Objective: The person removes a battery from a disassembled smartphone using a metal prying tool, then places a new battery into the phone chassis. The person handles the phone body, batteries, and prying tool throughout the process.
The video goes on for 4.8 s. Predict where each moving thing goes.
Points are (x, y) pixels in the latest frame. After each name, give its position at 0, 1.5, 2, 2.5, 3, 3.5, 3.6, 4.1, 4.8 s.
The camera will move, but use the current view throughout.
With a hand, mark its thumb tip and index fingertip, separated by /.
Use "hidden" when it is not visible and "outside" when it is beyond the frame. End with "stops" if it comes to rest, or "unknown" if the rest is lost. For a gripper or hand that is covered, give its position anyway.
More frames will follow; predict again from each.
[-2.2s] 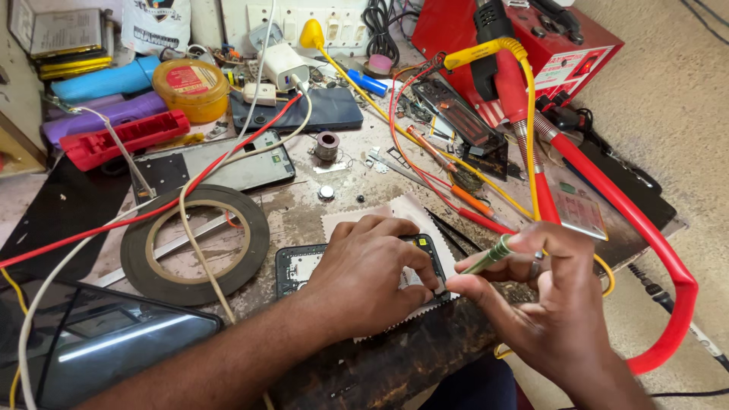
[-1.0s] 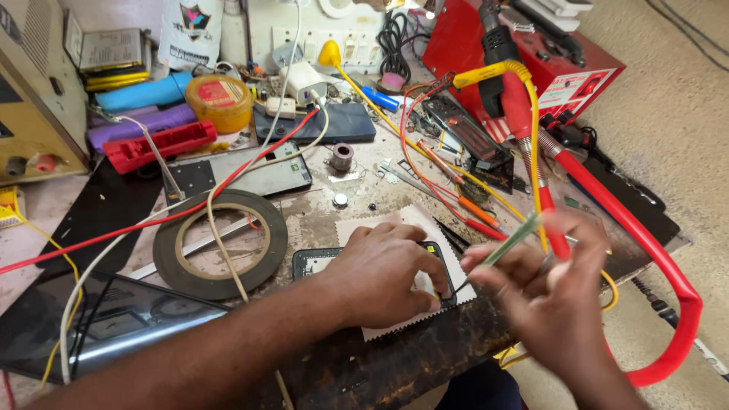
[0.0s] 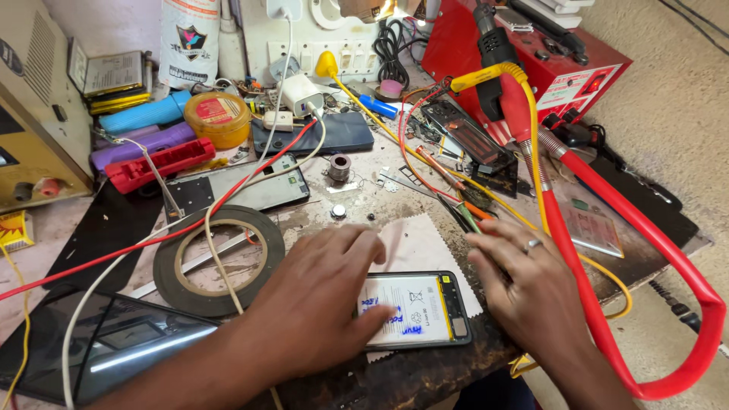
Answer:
opened smartphone with white battery: (393, 311) (403, 283) (402, 285) (405, 284) (409, 284) (410, 282) (409, 283) (409, 284) (414, 288)
left hand: (388, 315)/(372, 259) (361, 337)/(366, 236) (367, 333)/(373, 273) (368, 290)/(373, 257) (368, 294)/(387, 263) (372, 292)/(380, 247) (373, 294)/(380, 248) (348, 257)/(363, 256) (358, 273)/(378, 256)
right hand: (473, 258)/(475, 238) (418, 327)/(444, 257) (425, 336)/(436, 292) (436, 331)/(425, 297) (438, 339)/(413, 300) (438, 339)/(419, 303) (434, 337)/(415, 302) (435, 339)/(426, 297) (433, 340)/(424, 298)

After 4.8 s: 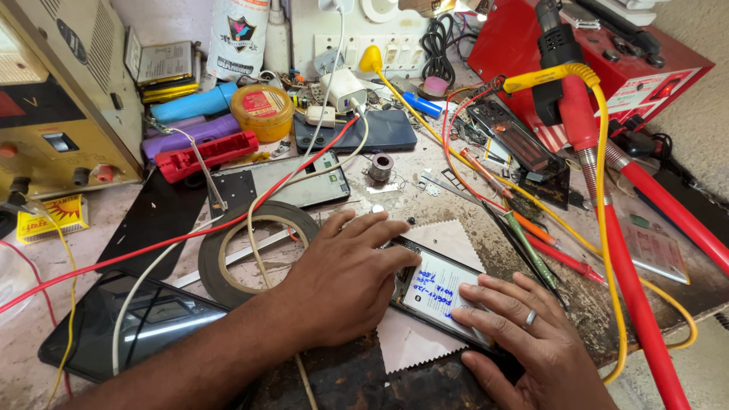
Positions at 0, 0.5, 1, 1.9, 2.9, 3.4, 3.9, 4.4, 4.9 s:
opened smartphone with white battery: (449, 298) (448, 295) (446, 295) (446, 297) (427, 293) (429, 279) (429, 277) (429, 278) (442, 276)
left hand: (391, 278)/(412, 262) (411, 296)/(414, 262) (412, 300)/(414, 259) (412, 303)/(412, 261) (382, 321)/(392, 251) (397, 373)/(412, 322) (399, 408)/(437, 386) (235, 330)/(256, 274) (306, 290)/(317, 206)
right hand: (465, 355)/(459, 310) (466, 356)/(459, 309) (509, 325)/(518, 296) (522, 308)/(513, 285) (435, 342)/(474, 275) (444, 327)/(473, 274) (445, 322)/(477, 275) (445, 325)/(476, 277) (460, 317)/(488, 262)

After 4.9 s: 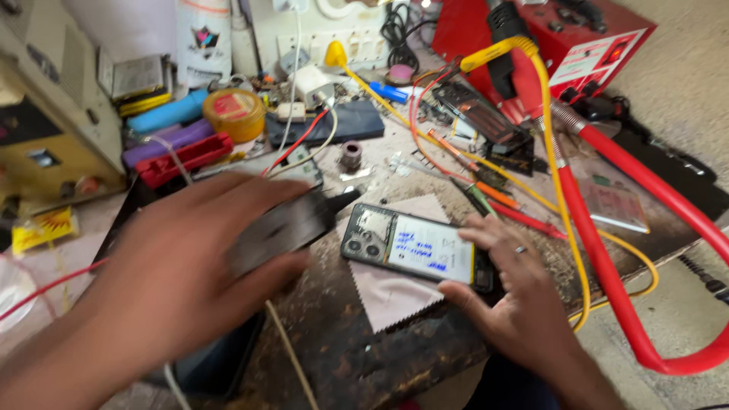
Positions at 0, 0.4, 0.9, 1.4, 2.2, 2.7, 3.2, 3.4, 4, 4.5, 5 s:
opened smartphone with white battery: (419, 248) (416, 253) (416, 253) (416, 253) (416, 253) (425, 253) (421, 260) (421, 264) (428, 268) (423, 264) (416, 269)
glue tube with green label: (285, 228) (416, 223) (464, 209) (461, 185) (465, 176) (446, 177) stops
left hand: (289, 271)/(291, 192) (429, 210)/(405, 172) (404, 200)/(405, 178) (408, 148)/(388, 163) (394, 196)/(400, 161) (439, 289)/(435, 227) (432, 310)/(436, 242) (431, 320)/(427, 244) (430, 320)/(432, 248) (414, 319)/(412, 245) (409, 317)/(414, 248)
right hand: (442, 286)/(463, 232) (431, 256)/(438, 212) (482, 226)/(486, 204) (488, 208)/(478, 174) (472, 190)/(471, 169) (519, 236)/(524, 231) (500, 238)/(507, 223) (497, 237)/(505, 215) (448, 213)/(461, 201) (504, 218)/(487, 221) (502, 244)/(508, 230)

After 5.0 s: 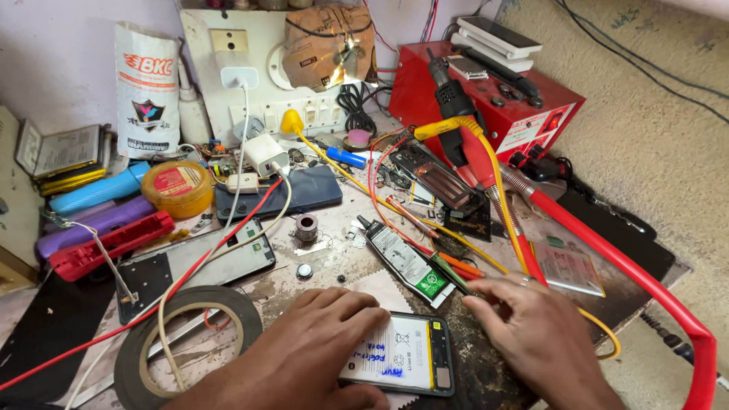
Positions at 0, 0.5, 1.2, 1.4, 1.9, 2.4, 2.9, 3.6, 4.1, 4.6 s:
green screwdriver: (451, 273) (443, 291) (447, 281) stops
metal tweezers: (447, 288) (447, 288) (447, 288) (447, 288) (447, 288) (506, 294) (518, 308) (544, 316) (514, 322) (507, 325)
left hand: (378, 404)/(380, 320) (364, 359)/(385, 320) (369, 355)/(393, 318) (371, 359)/(393, 318) (373, 359)/(394, 314) (393, 406)/(385, 292) (340, 258)/(341, 251) (407, 318)/(411, 287) (388, 396)/(378, 318) (397, 408)/(385, 309)
right hand: (471, 306)/(475, 290) (452, 318)/(456, 291) (474, 283)/(483, 271) (466, 306)/(473, 294) (481, 303)/(488, 297) (502, 299)/(501, 286) (494, 301)/(503, 296) (505, 301)/(505, 292) (472, 315)/(473, 308) (468, 334)/(470, 319)

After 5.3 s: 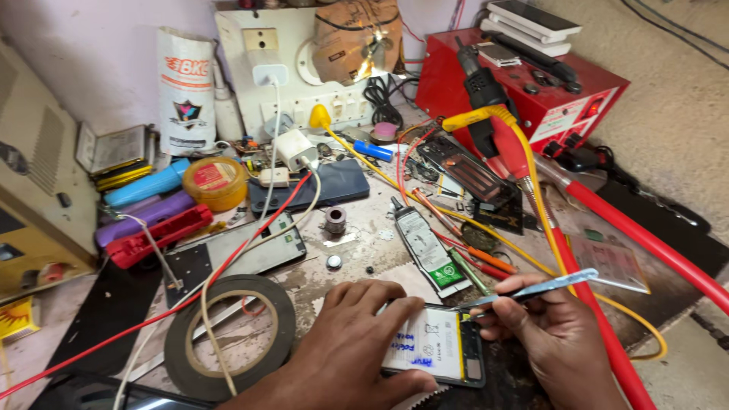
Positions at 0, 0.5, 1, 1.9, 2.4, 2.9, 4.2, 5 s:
opened smartphone with white battery: (412, 341) (409, 341) (408, 337) (418, 331) (419, 332) (430, 332) (428, 324) (432, 330)
metal tweezers: (529, 292) (513, 288) (509, 288) (510, 281) (509, 280) (524, 270) (520, 264) (515, 264)
left hand: (428, 390)/(416, 304) (426, 390)/(415, 305) (422, 373)/(412, 303) (408, 331)/(424, 301) (407, 335)/(421, 302) (407, 330)/(427, 300) (417, 334)/(433, 295) (437, 364)/(432, 297)
right hand: (504, 302)/(500, 287) (501, 293)/(495, 284) (492, 294)/(489, 283) (502, 282)/(498, 276) (498, 283)/(495, 278) (507, 276)/(503, 270) (510, 268)/(505, 265) (508, 266)/(504, 263)

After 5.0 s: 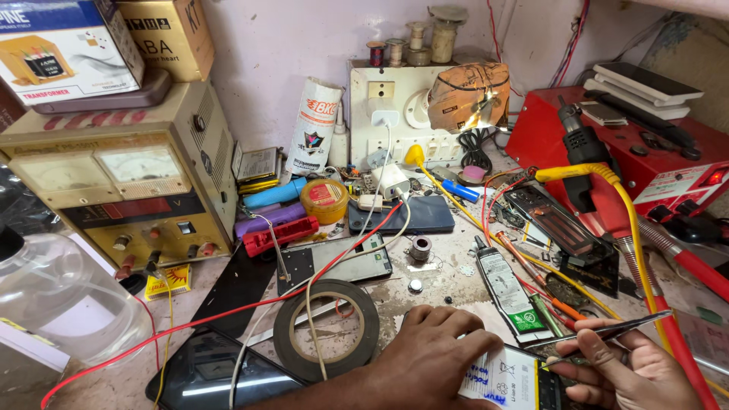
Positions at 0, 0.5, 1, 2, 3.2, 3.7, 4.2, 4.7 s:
opened smartphone with white battery: (496, 378) (491, 380) (480, 379) (478, 377) (477, 378) (476, 372) (453, 364) (446, 361)
metal tweezers: (598, 333) (597, 331) (620, 350) (605, 364) (608, 380) (606, 379) outside outside
left hand: outside/(498, 345) outside/(495, 345) outside/(491, 342) outside/(490, 341) outside/(489, 341) outside/(486, 337) outside/(483, 340) outside/(492, 352)
right hand: (589, 334)/(584, 331) (590, 333)/(581, 326) (596, 353)/(592, 338) (586, 372)/(581, 358) (579, 386)/(579, 377) (573, 377)/(570, 368) outside/(535, 400) outside

